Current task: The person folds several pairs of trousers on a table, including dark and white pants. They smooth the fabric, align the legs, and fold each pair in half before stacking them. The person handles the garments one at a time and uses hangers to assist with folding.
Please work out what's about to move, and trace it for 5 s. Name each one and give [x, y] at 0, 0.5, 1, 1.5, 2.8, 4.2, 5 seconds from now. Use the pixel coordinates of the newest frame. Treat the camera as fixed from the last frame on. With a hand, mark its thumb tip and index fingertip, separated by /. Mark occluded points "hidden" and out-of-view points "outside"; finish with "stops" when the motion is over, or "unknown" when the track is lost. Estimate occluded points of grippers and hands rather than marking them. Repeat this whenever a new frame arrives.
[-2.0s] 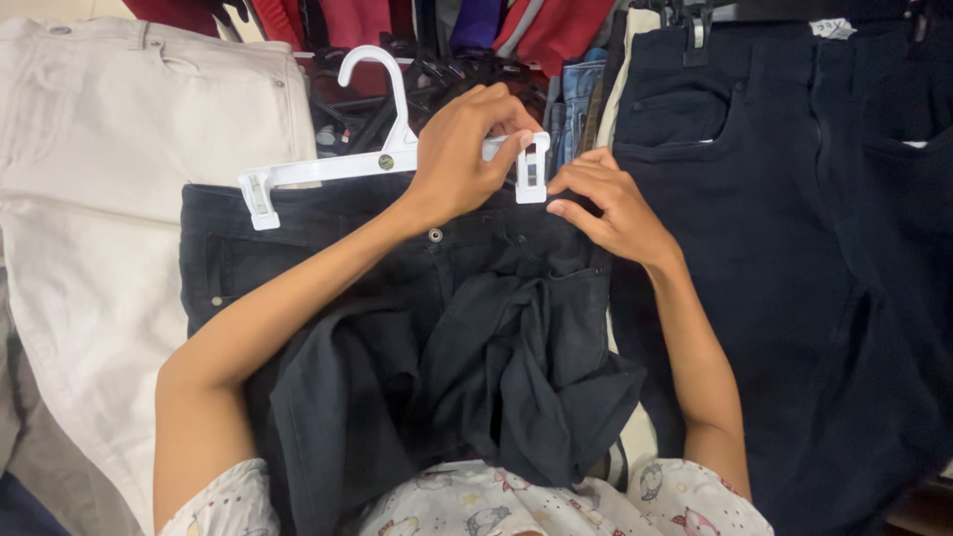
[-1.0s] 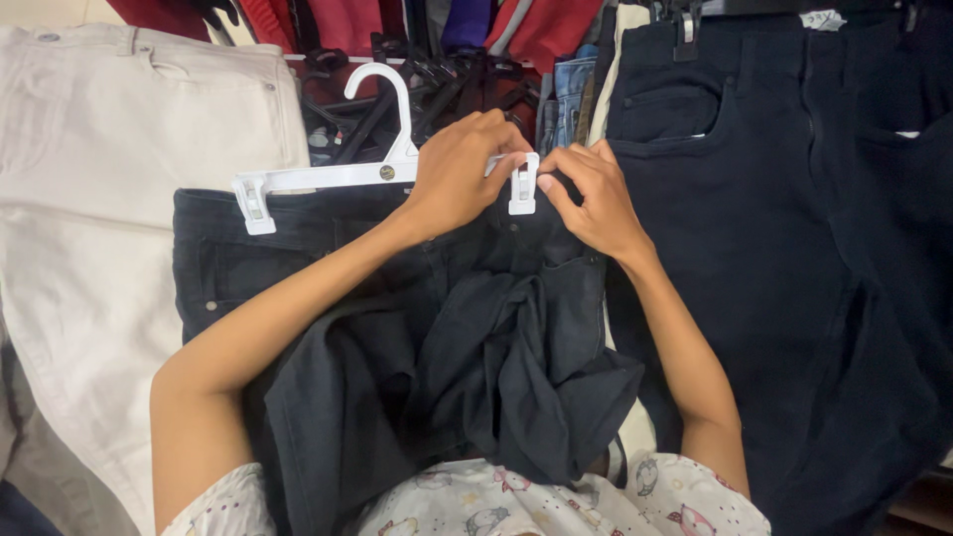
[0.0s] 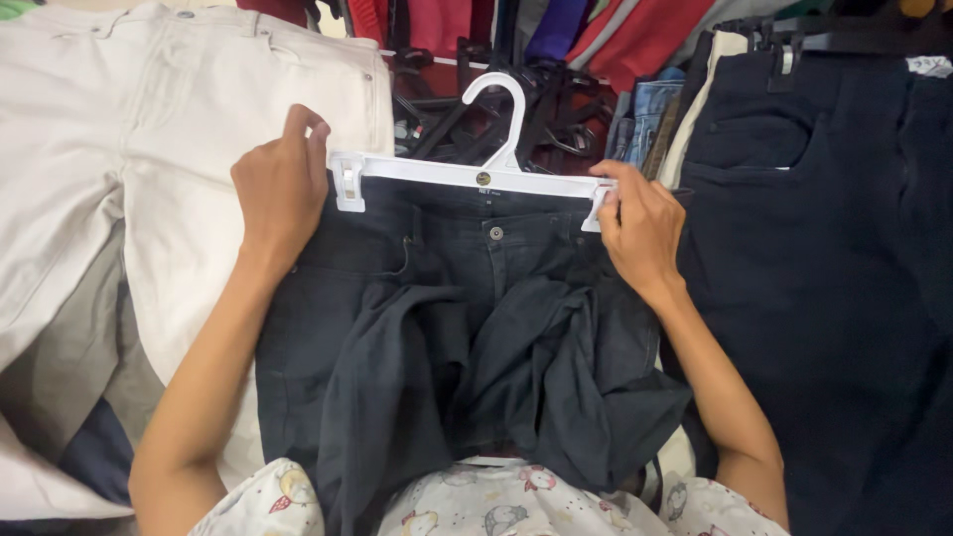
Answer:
black trousers: [469, 328] [463, 327] [469, 325] [470, 319] [465, 322] [460, 257] [455, 250]
white clip hanger: [482, 177] [492, 176] [482, 180] [487, 161] [480, 164] [463, 95] [463, 95]
left hand: [319, 125]/[316, 128] [260, 115]/[238, 106] [353, 165]/[362, 150] [362, 153]/[361, 149] [369, 251]/[346, 239] [373, 171]/[367, 143] [401, 266]/[470, 244]
right hand: [611, 195]/[598, 178] [614, 201]/[586, 178] [610, 194]/[586, 169] [604, 168]/[594, 161] [595, 210]/[594, 189] [545, 208]/[537, 172] [638, 165]/[647, 157]

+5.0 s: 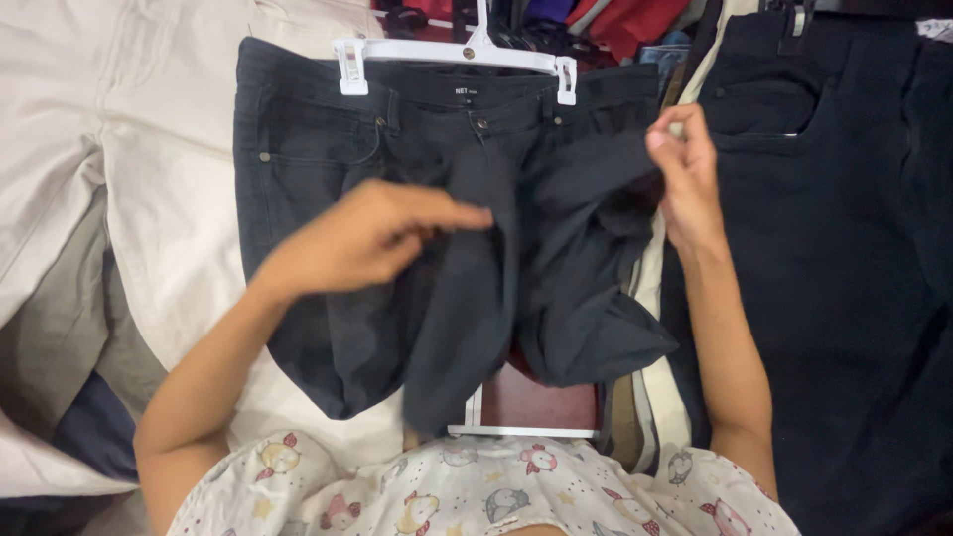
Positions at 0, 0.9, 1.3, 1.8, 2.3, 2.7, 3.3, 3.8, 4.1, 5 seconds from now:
white clip hanger: [468, 54] [468, 54] [468, 54] [468, 54] [468, 54] [468, 54] [468, 54] [468, 54] [481, 55] [494, 60]
left hand: [407, 239]/[480, 215] [374, 232]/[406, 179] [402, 195]/[416, 180] [394, 215]/[370, 204] [381, 231]/[334, 189] [309, 239]/[302, 136] [319, 244]/[335, 149] [325, 150]/[275, 79] [335, 134]/[244, 80] [340, 164]/[334, 95]
right hand: [650, 138]/[659, 129] [631, 274]/[598, 257] [637, 280]/[601, 254] [630, 281]/[617, 254] [706, 199]/[701, 195] [660, 175]/[698, 77] [611, 179]/[636, 132] [581, 186]/[620, 142] [574, 193]/[645, 123] [593, 183]/[604, 168]

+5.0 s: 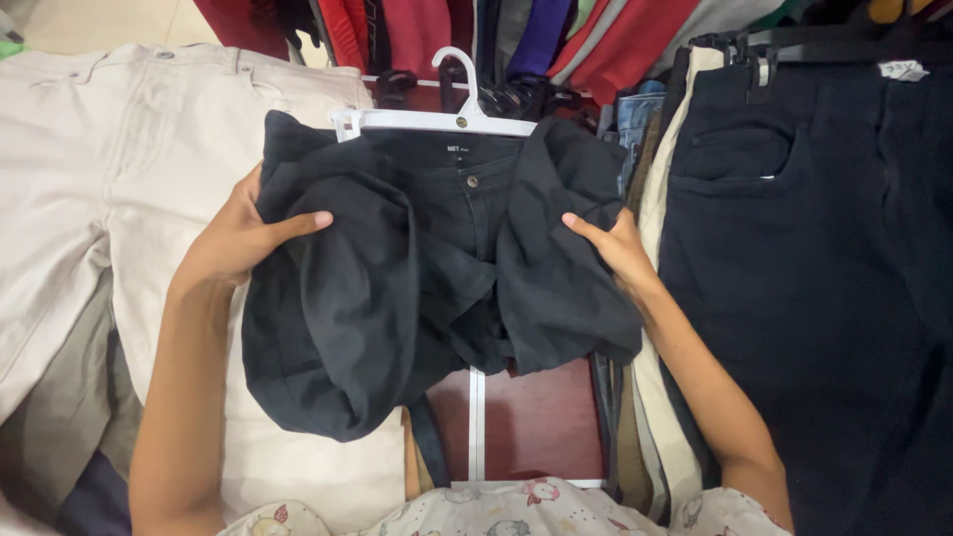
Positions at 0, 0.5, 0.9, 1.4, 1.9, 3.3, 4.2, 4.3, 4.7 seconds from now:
black trousers: [444, 268] [458, 268] [515, 290] [727, 328] [918, 307] [889, 228] [938, 266] stops
white clip hanger: [460, 122] [498, 113] [582, 106] [818, 145] outside outside outside stops
left hand: [325, 224]/[317, 161] [360, 199]/[332, 117] [372, 235]/[351, 141] [581, 267]/[572, 168] [790, 229]/[771, 137] [739, 176]/[731, 104] [882, 287]/[892, 273] [897, 338]/[911, 325] [823, 407]/[867, 409]
right hand: [567, 221]/[577, 206] [584, 214]/[614, 165] [700, 201]/[726, 159] [940, 257]/outside outside outside outside outside outside

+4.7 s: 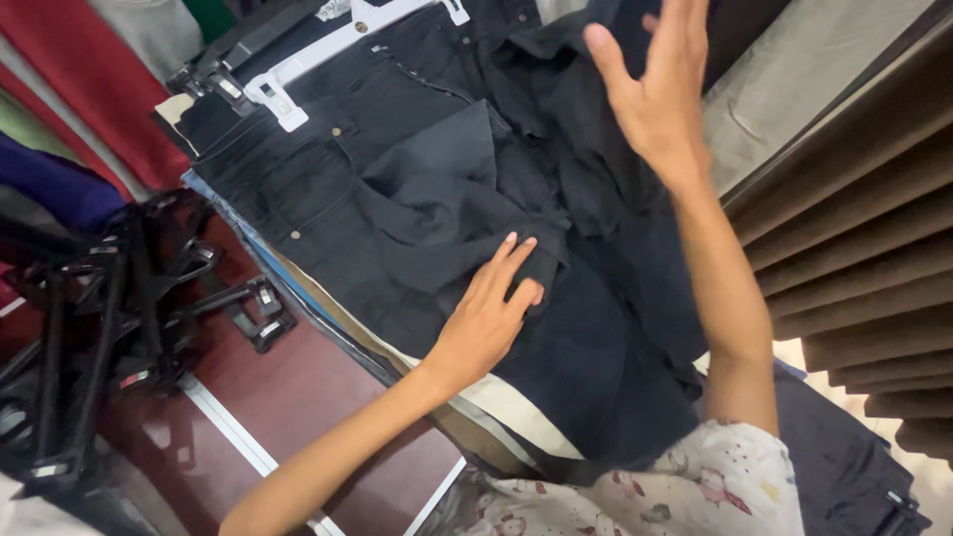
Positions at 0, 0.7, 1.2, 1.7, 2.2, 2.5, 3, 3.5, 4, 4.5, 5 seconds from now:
left hand: [518, 310]/[532, 292] [528, 335]/[527, 306] [546, 241]/[543, 207] [606, 238]/[613, 183] [582, 234]/[589, 210] [584, 232]/[597, 216] [587, 244]/[598, 220] [591, 243]/[596, 224] [596, 238]/[596, 216] [603, 248]/[591, 217] [607, 246]/[588, 214]
right hand: [587, 30]/outside [594, 122]/[590, 97] [753, 313]/[763, 301] [731, 273]/[728, 263] [721, 264]/[717, 266] [758, 204]/[737, 200] [724, 230]/[721, 209] [747, 260]/[747, 259] [883, 309]/[885, 309] [725, 293]/[725, 290] [818, 315]/[813, 313]

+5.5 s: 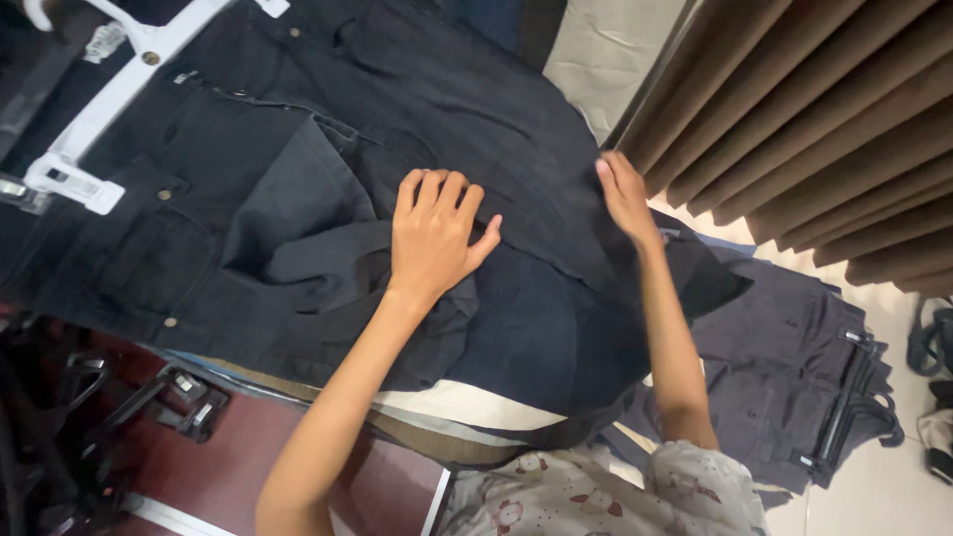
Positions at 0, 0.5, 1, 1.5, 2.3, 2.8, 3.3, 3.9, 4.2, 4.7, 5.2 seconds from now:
black trousers: [343, 186] [357, 192] [355, 191] [328, 227] [365, 247] [370, 241] [357, 252] [364, 241] [373, 246] [378, 236] [381, 232]
left hand: [497, 217]/[472, 196] [490, 219]/[470, 195] [490, 224]/[479, 192] [273, 253]/[227, 224] [370, 301]/[340, 273] [475, 364]/[441, 319] [449, 324]/[431, 313] [440, 350]/[424, 341] [466, 399]/[463, 371] [440, 335]/[450, 318] [438, 375]/[433, 354]
right hand: [600, 163]/[598, 161] [465, 61]/[472, 45] [462, 59]/[457, 35] [313, 183]/[287, 119] [599, 324]/[526, 308] [624, 261]/[574, 241] [531, 317]/[545, 303] [516, 344]/[521, 321] [581, 228]/[564, 201] [582, 261]/[574, 263] [628, 278]/[624, 263]

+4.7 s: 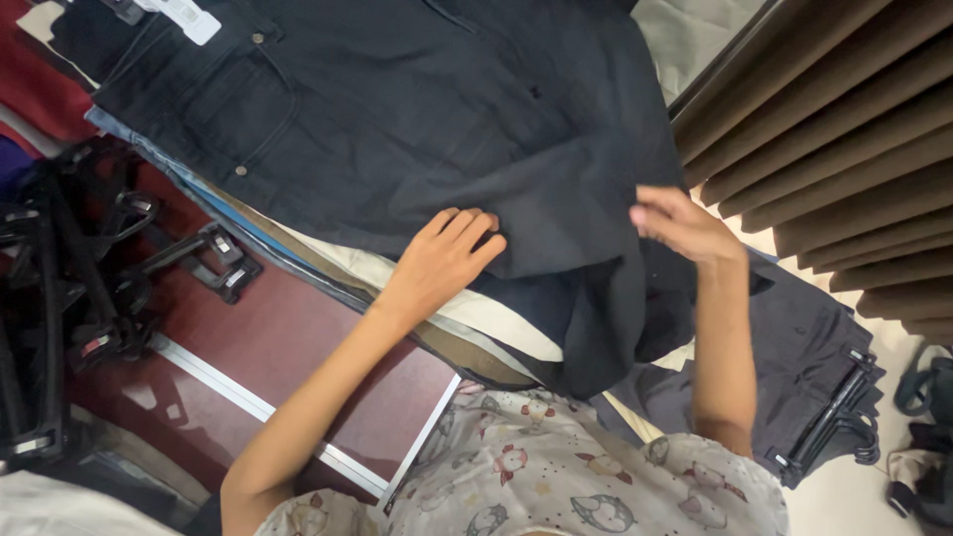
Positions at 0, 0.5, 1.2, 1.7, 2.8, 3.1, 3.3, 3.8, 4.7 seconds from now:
black trousers: [432, 149] [436, 146] [421, 155] [431, 171] [446, 147] [418, 147] [422, 149] [436, 151] [451, 121]
white clip hanger: [185, 16] [185, 16] [185, 16] [185, 16] outside outside outside outside outside
left hand: [480, 255]/[494, 239] [473, 292]/[472, 270] [502, 326]/[515, 310] [479, 332]/[473, 304] [206, 143]/[171, 87] [154, 148]/[104, 88] [183, 157]/[127, 95] [242, 157]/[130, 95] [171, 347]/[69, 323]
right hand: [631, 215]/[621, 216] [675, 241]/[672, 226] [534, 157]/[541, 150] [516, 125]/[549, 111] outside outside outside outside outside

